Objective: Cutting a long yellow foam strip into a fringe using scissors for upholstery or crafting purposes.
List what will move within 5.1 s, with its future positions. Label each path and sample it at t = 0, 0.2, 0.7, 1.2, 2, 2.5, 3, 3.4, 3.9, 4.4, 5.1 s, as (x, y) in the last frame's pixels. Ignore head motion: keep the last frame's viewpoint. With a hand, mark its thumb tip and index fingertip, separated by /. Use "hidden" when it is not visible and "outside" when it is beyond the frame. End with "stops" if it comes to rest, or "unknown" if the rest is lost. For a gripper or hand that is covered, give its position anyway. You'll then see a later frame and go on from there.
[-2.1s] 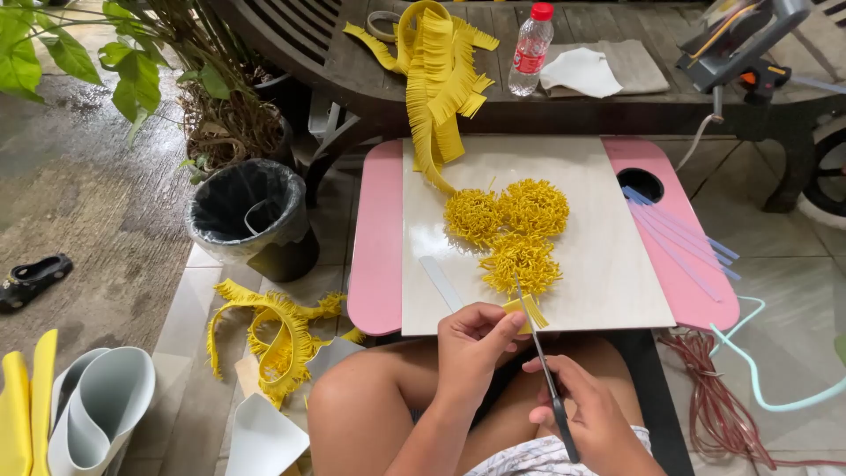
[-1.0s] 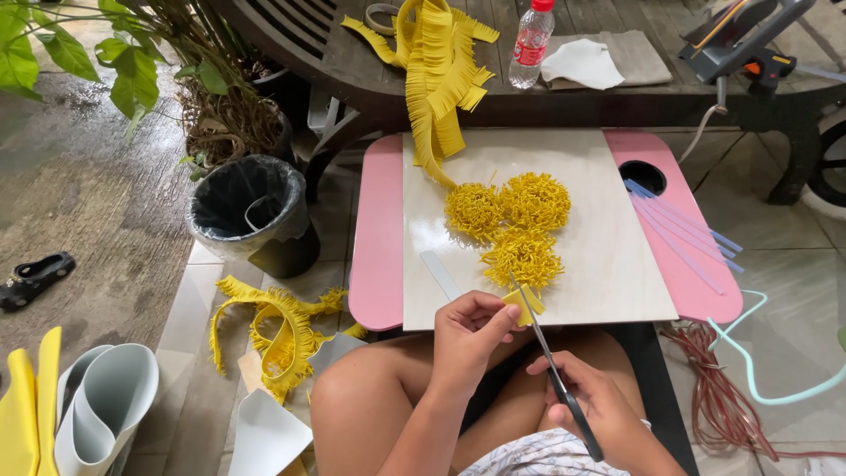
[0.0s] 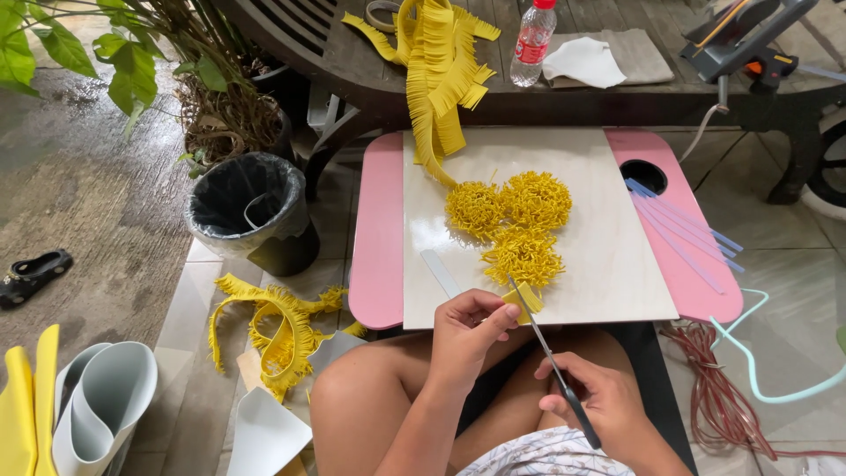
left hand: (513, 313)/(507, 311) (513, 313)/(507, 311) (515, 320)/(509, 314) (514, 314)/(506, 310) (513, 317)/(507, 310) (511, 315)/(504, 307) (510, 312)/(507, 307) (510, 311)/(506, 306) (509, 307)/(505, 301) (512, 307)/(509, 307) (499, 303)/(501, 265)
right hand: (539, 403)/(543, 381) (541, 406)/(542, 383) (539, 413)/(543, 386) (542, 415)/(536, 380) (542, 411)/(540, 382) (549, 416)/(539, 380) (539, 401)/(538, 379) (533, 405)/(535, 373) (535, 400)/(536, 376) (534, 396)/(533, 373) (574, 405)/(539, 402)

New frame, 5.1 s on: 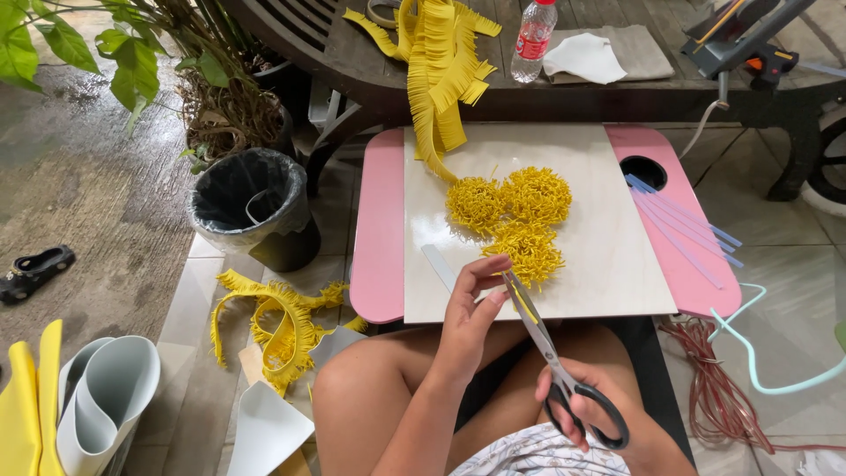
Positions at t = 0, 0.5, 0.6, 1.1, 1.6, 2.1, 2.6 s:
small yellow foam piece: (518, 295) (496, 286) (490, 285) (504, 294) (513, 296) stops
left hand: (502, 296)/(504, 259) (496, 284)/(506, 278) (490, 283)/(491, 284) (511, 294)/(504, 303) (517, 294)/(512, 305) (519, 295)/(514, 303) (510, 294)/(515, 295)
right hand: (576, 397)/(541, 395) (615, 393)/(543, 401) (590, 394)/(535, 384) (534, 383)/(518, 360) (535, 379)/(526, 362) (533, 381)/(534, 365) (548, 381)/(534, 361)

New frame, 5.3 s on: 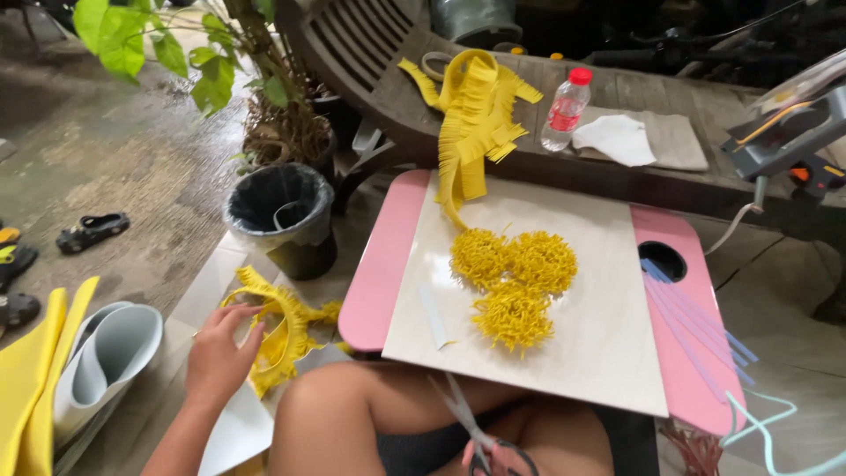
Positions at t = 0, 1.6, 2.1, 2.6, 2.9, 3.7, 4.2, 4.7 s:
black-handled scissors: (476, 434) (469, 446) (470, 446) (469, 444) (473, 454) outside outside (595, 475)
long yellow foam strip: hidden hidden hidden outside outside (421, 460) (316, 424) (408, 419)
right hand: (499, 445)/(467, 461) (480, 455)/(459, 472) (480, 455)/(458, 468) (480, 456)/(457, 467) (483, 474)/(458, 469) outside outside/(687, 469) outside/(564, 468)

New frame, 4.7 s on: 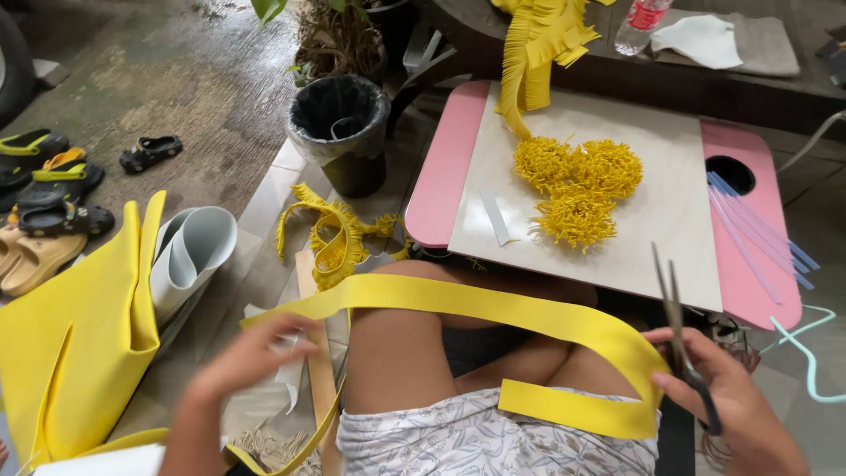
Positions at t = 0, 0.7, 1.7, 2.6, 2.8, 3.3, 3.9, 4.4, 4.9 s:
black-handled scissors: (679, 346) (663, 301) (593, 304) (559, 309) stops
long yellow foam strip: (489, 305) (485, 301) (410, 268) stops
left hand: (304, 356)/(306, 334) (568, 393)/(590, 385) (557, 245)/(558, 245) (539, 256)/(532, 242) (540, 257)/(534, 247) stops
right hand: (653, 379)/(645, 344) (604, 342)/(617, 284) (569, 320)/(581, 293) (548, 325)/(540, 311) (543, 327)/(541, 315) (540, 334)/(543, 326) (544, 328)/(540, 319) (538, 332)/(544, 325) (533, 337)/(545, 320)

